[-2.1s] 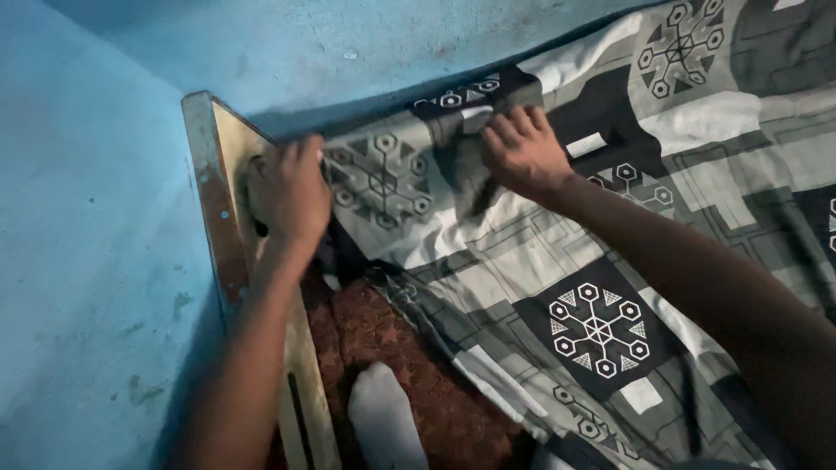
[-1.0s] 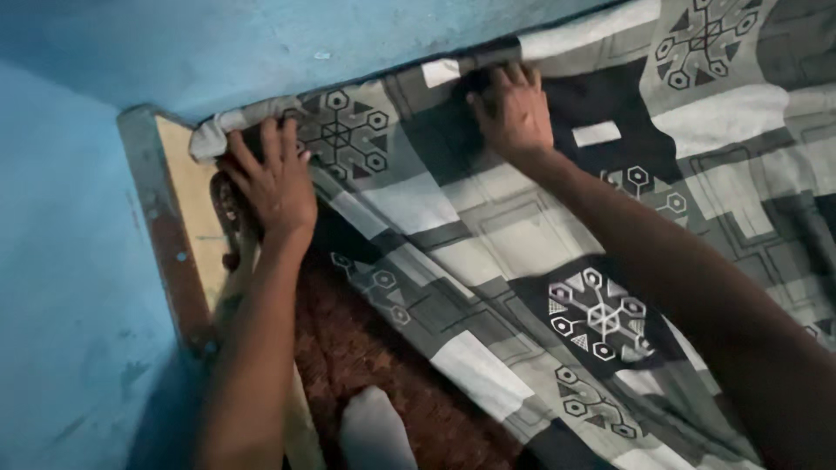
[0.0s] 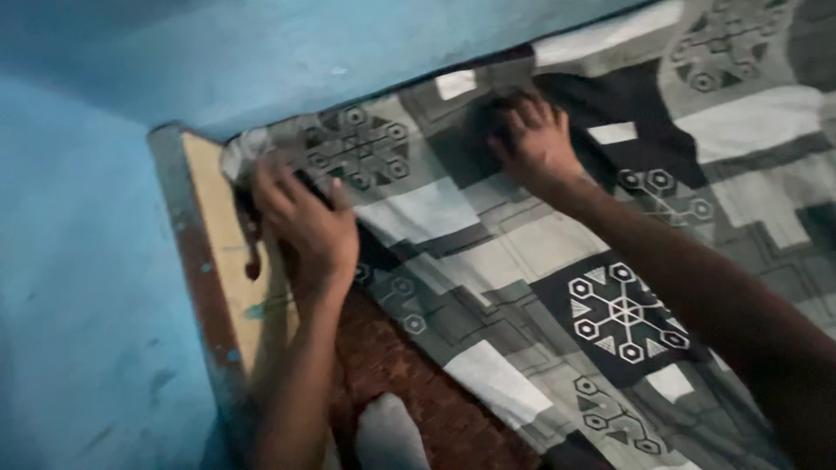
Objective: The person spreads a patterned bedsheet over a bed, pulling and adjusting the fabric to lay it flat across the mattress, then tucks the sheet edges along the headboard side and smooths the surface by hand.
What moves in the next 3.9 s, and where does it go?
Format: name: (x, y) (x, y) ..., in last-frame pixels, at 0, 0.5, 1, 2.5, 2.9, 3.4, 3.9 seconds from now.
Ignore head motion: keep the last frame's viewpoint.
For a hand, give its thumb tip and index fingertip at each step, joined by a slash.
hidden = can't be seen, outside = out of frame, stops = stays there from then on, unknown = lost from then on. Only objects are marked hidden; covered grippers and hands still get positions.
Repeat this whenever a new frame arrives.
grey, black and white patterned bedsheet: (627, 228) (619, 227) (629, 248) (631, 250) (640, 250) (649, 242) (629, 231)
left hand: (334, 176)/(276, 154) (269, 178)/(248, 157) (388, 316)/(370, 299) (351, 331)/(326, 319) (338, 334)/(337, 296) (237, 223)/(212, 189) (259, 221)/(230, 182)
right hand: (492, 145)/(502, 110) (460, 173)/(459, 158) (417, 261)/(398, 250) (430, 281)/(402, 258) (412, 276)/(389, 253) (306, 203)/(287, 153) (301, 161)/(289, 135)

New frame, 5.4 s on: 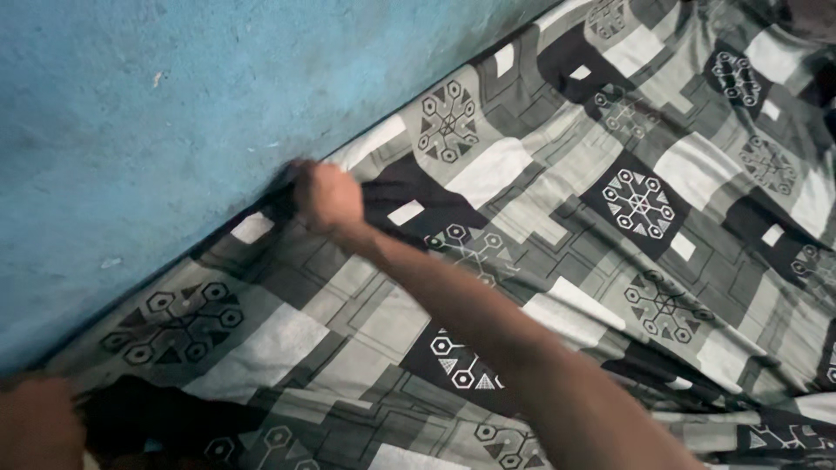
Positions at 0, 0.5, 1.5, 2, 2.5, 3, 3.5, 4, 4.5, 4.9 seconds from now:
grey, black and white patterned bedsheet: (522, 268) (512, 267) (523, 267) (522, 266) (519, 270) (501, 270) (439, 283) (449, 282) stops
right hand: (305, 168)/(308, 173) (345, 166)/(351, 179) (324, 171)/(330, 178) (312, 173)/(321, 181) (301, 173)/(310, 183) (268, 229)/(286, 237) (203, 315)/(203, 288) (111, 423)/(116, 361) (75, 448)/(61, 420) (94, 432)/(84, 406)

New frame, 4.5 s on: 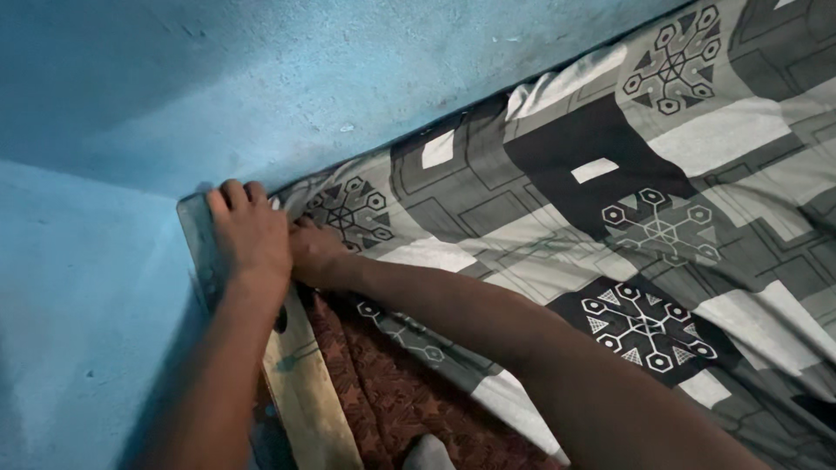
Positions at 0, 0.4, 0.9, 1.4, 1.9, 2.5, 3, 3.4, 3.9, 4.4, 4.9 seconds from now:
grey, black and white patterned bedsheet: (627, 242) (630, 242) (638, 245) (643, 251) (635, 246) (584, 226) (605, 232) (632, 242) (647, 259) (640, 248) (630, 243)
left hand: (270, 237)/(263, 220) (269, 224)/(264, 223) (277, 218)/(273, 199) (265, 216)/(260, 214) (286, 213)/(274, 192) (290, 218)/(270, 191) (353, 300)/(341, 273) (382, 332)/(343, 324) (358, 334)/(351, 332) (342, 310)/(334, 300) (311, 279)/(329, 267)
right hand: (282, 268)/(275, 244) (296, 261)/(291, 239) (337, 259)/(327, 240) (354, 256)/(354, 247) (363, 213)/(336, 178) (346, 208)/(321, 175) (389, 259)/(359, 243) (448, 303)/(418, 293) (425, 303)/(392, 281) (385, 257)/(351, 232) (366, 238)/(350, 214)

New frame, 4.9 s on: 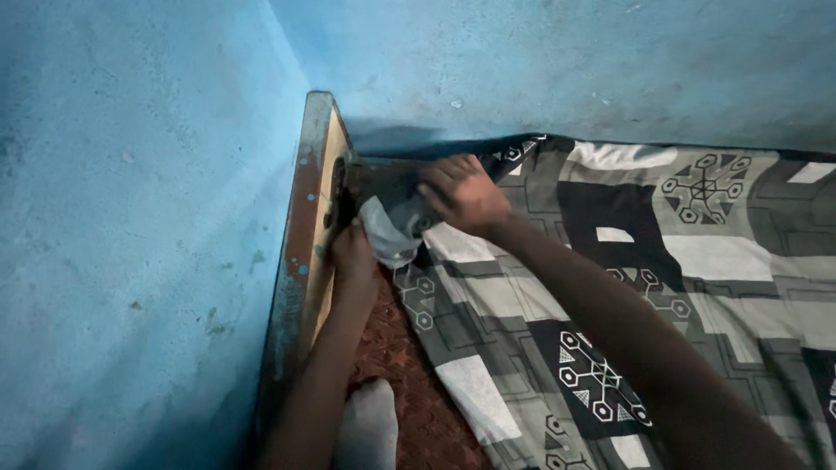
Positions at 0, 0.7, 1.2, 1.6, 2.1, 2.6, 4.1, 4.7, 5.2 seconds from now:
grey, black and white patterned bedsheet: (627, 300) (621, 299) (619, 296) (617, 296) (612, 291) (613, 288) (618, 304) (614, 303) (639, 307)
left hand: (356, 217)/(372, 218) (362, 198)/(340, 161) (391, 176)/(397, 139) (359, 157)/(355, 150) (403, 184)/(406, 156) (400, 189)/(373, 156) (427, 324)/(399, 292) (387, 311)/(393, 298) (418, 322)/(415, 305)
right hand: (428, 199)/(425, 176) (427, 183)/(426, 147) (433, 178)/(419, 149) (435, 188)/(427, 164) (428, 192)/(416, 157) (411, 185)/(396, 149) (458, 292)/(446, 265) (458, 293)/(449, 264) (479, 313)/(454, 277)

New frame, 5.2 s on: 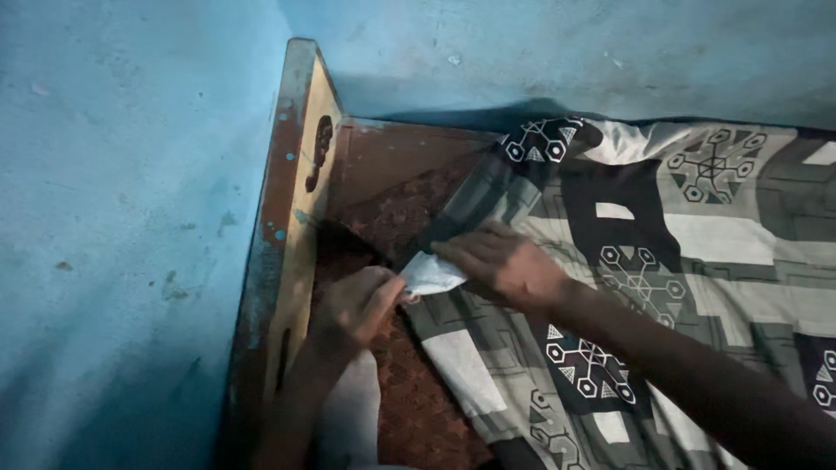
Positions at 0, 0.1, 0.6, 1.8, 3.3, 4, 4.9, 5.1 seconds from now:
grey, black and white patterned bedsheet: (634, 287) (635, 290) (637, 290) (633, 300) (626, 299) (635, 309) stops
left hand: (400, 294)/(398, 277) (401, 286)/(400, 267) (484, 249)/(487, 234) (421, 248)/(427, 228) (511, 196)/(505, 189) (435, 281)/(392, 259) (364, 230)/(360, 229) (385, 250)/(371, 249)
right hand: (466, 287)/(441, 249) (467, 290)/(442, 253) (511, 310)/(487, 267) (493, 261)/(462, 237) (515, 268)/(511, 263) (566, 217)/(559, 201) (615, 241)/(593, 217) (621, 262)/(602, 229)

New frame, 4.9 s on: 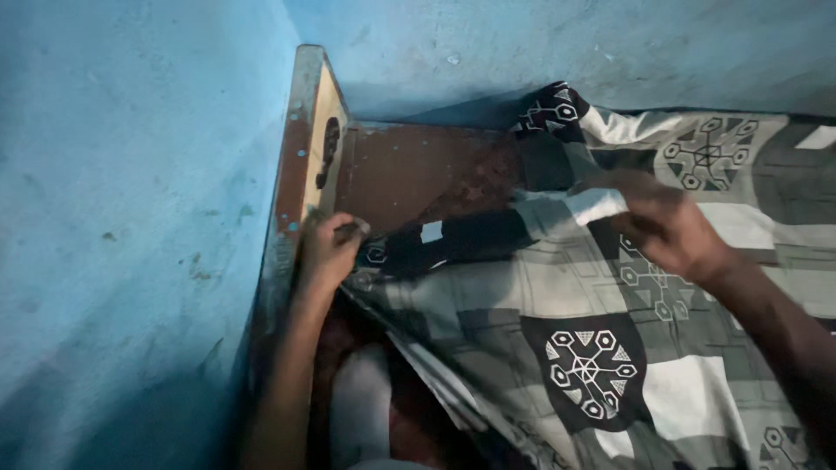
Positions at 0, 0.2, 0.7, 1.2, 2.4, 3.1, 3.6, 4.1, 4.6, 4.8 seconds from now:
grey, black and white patterned bedsheet: (634, 287) (634, 288) (626, 289) (630, 293) (633, 302) (625, 301) (637, 304) (631, 302) (625, 296) (622, 298)
left hand: (372, 225)/(368, 225) (393, 243)/(379, 245) (401, 240)/(404, 238) (399, 302)/(383, 297) (361, 268)/(356, 278) (405, 257)/(395, 239) (588, 219)/(576, 213) (559, 200)/(548, 198) (401, 294)/(389, 307) (373, 282)/(373, 288)
right hand: (614, 222)/(591, 199) (621, 242)/(601, 211) (627, 254)/(609, 240) (627, 251)/(616, 244) (645, 225)/(624, 203) (632, 250)/(626, 241) (631, 254)/(626, 242) (624, 259)/(608, 239) (626, 246)/(610, 221) (629, 243)/(615, 217)

